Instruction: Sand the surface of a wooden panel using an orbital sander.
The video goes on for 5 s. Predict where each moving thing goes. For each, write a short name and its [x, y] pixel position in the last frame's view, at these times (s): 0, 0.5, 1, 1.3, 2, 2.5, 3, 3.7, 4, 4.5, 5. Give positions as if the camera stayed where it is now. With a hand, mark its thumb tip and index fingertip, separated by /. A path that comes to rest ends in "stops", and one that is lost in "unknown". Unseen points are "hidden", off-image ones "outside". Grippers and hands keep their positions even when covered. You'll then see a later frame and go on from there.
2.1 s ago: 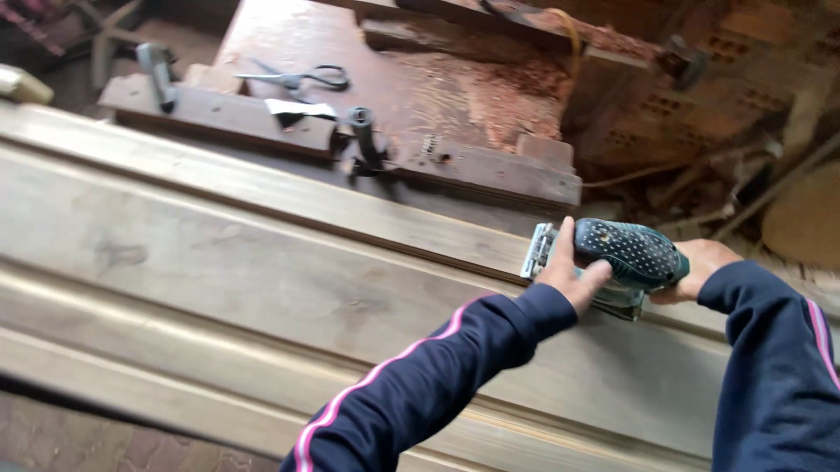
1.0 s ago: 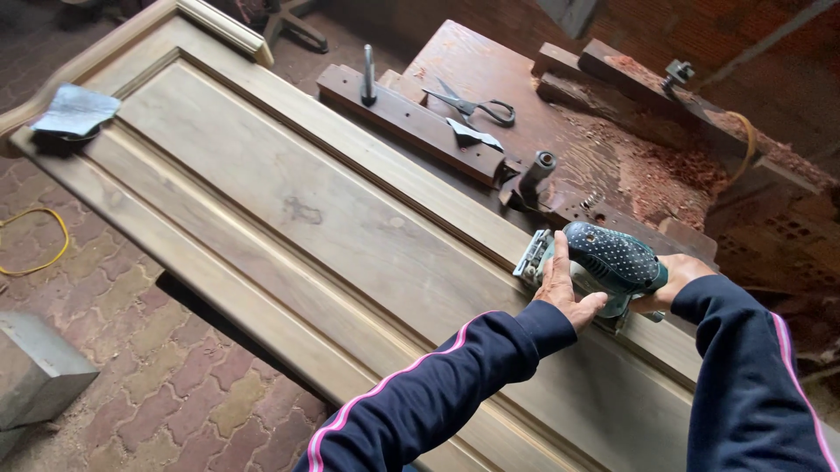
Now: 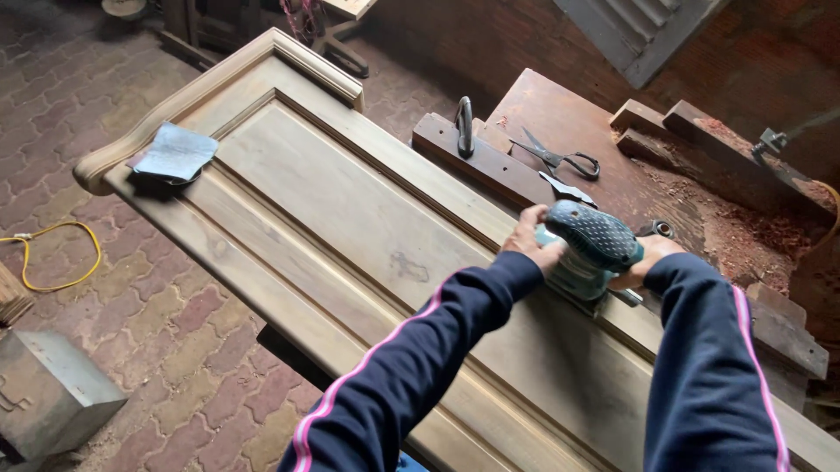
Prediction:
teal and black orbital sander: [585, 249] [510, 202] [431, 154] [393, 133] [413, 192] [581, 349] [580, 344] [509, 287] [479, 267] [419, 218] [352, 169]
left hand: [564, 244]/[545, 205] [489, 195]/[469, 162] [405, 129]/[403, 121] [364, 100]/[364, 103] [370, 157]/[384, 159] [547, 319]/[556, 301] [572, 303]/[552, 297] [488, 234]/[478, 245] [448, 216]/[443, 225] [393, 218]/[383, 167] [324, 160]/[317, 116]
right hand: [615, 284]/[614, 268] [534, 235]/[540, 221] [450, 181]/[458, 168] [415, 165]/[424, 148] [435, 232]/[451, 203] [619, 413]/[637, 393] [611, 403]/[628, 380] [537, 335]/[554, 317] [509, 314]/[528, 296] [446, 265]/[459, 252] [378, 214]/[395, 197]

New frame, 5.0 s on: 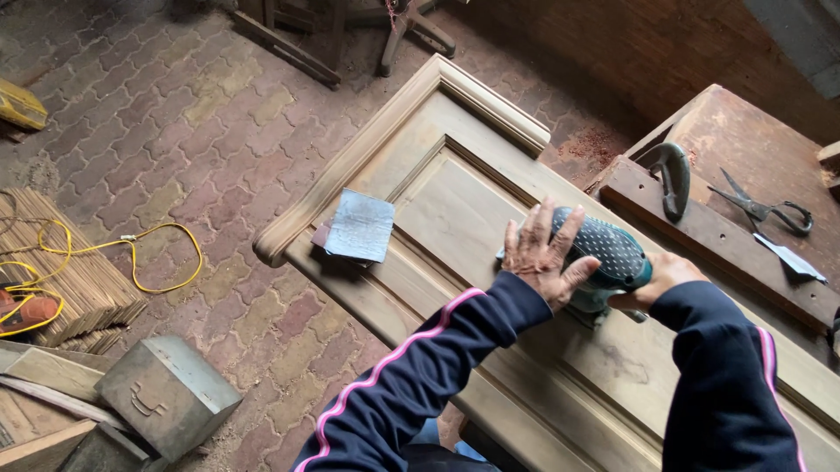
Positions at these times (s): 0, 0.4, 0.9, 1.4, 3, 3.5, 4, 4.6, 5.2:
teal and black orbital sander: [597, 258] [531, 209] [472, 176] [521, 230] hidden hidden [653, 351] [534, 270] [435, 206]
stack of blue-grey sandpaper sheets: [360, 227] [360, 227] [360, 227] [360, 227] [360, 227] [353, 208] [340, 205] [319, 219] [317, 218]
left hand: [595, 266]/[579, 207] [525, 211]/[511, 158] [464, 174]/[450, 125] [487, 197]/[493, 176] [728, 441]/[723, 392] [349, 257]/[356, 204] [331, 236]/[346, 208] [320, 250]/[327, 223] [320, 250]/[326, 224]
right hand: [614, 303]/[622, 278] [554, 257]/[561, 232] [497, 221]/[512, 202] [553, 280]/[556, 252] unknown

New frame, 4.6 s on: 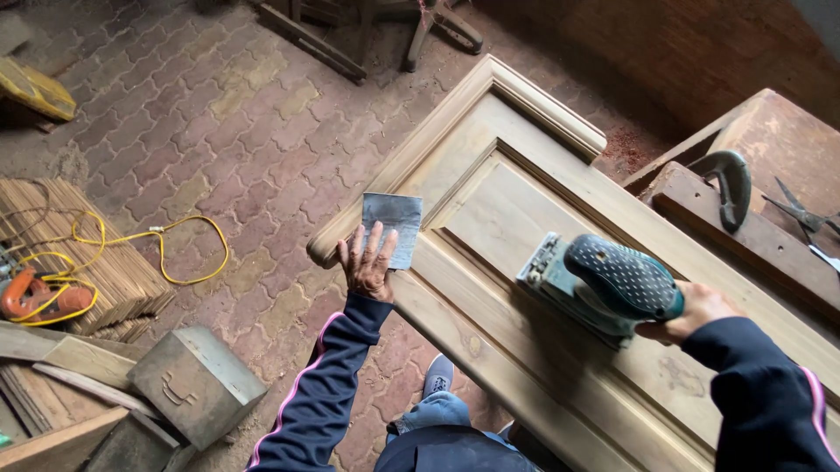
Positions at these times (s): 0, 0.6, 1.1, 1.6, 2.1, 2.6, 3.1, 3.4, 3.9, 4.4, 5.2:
teal and black orbital sander: [604, 285] [508, 218] [514, 237] [795, 429] outside [792, 402] [669, 335] [601, 297] [505, 240] [639, 348] outside
stack of blue-grey sandpaper sheets: [390, 229] [388, 229] [392, 222] [532, 180] [538, 177] stops
left hand: [383, 259]/[393, 233] [383, 260]/[392, 234] [388, 254]/[397, 228] [507, 205]/[532, 186] [569, 260]/[592, 215] [832, 396]/[779, 339] [674, 292]/[637, 282] [599, 245]/[573, 253] [478, 187]/[476, 189] [624, 289]/[621, 295] outside
right hand: [641, 330]/[652, 307] [540, 260]/[552, 242] [547, 274]/[561, 259] outside outside [802, 450]/[812, 433] [678, 378]/[686, 344] [613, 341]/[621, 313] [527, 281]/[534, 254] [682, 403]/[666, 364] outside

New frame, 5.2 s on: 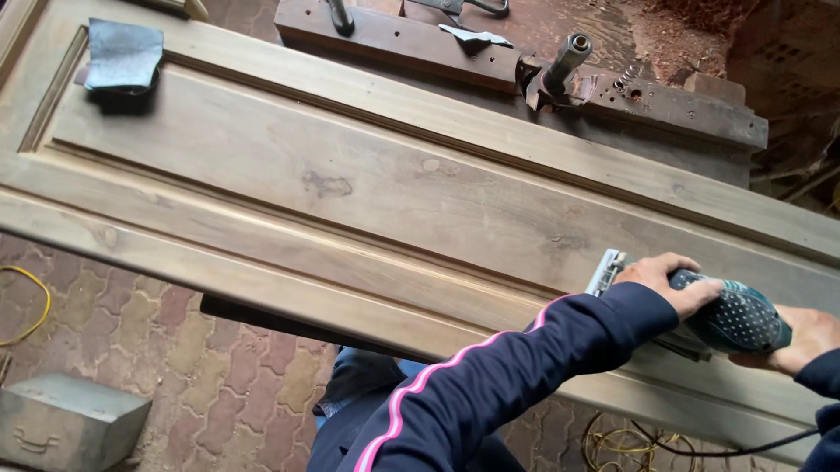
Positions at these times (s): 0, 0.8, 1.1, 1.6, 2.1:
teal and black orbital sander: [709, 315] [660, 285] [614, 266] [508, 231] [413, 209]
left hand: [721, 285]/[696, 270] [677, 243]/[624, 235] [621, 230]/[595, 225] [500, 187]/[472, 203] [390, 159]/[379, 181]
right hand: [731, 358]/[740, 326] [682, 320]/[682, 286] [638, 300]/[642, 270] [535, 270]/[544, 238] [446, 247]/[448, 213]

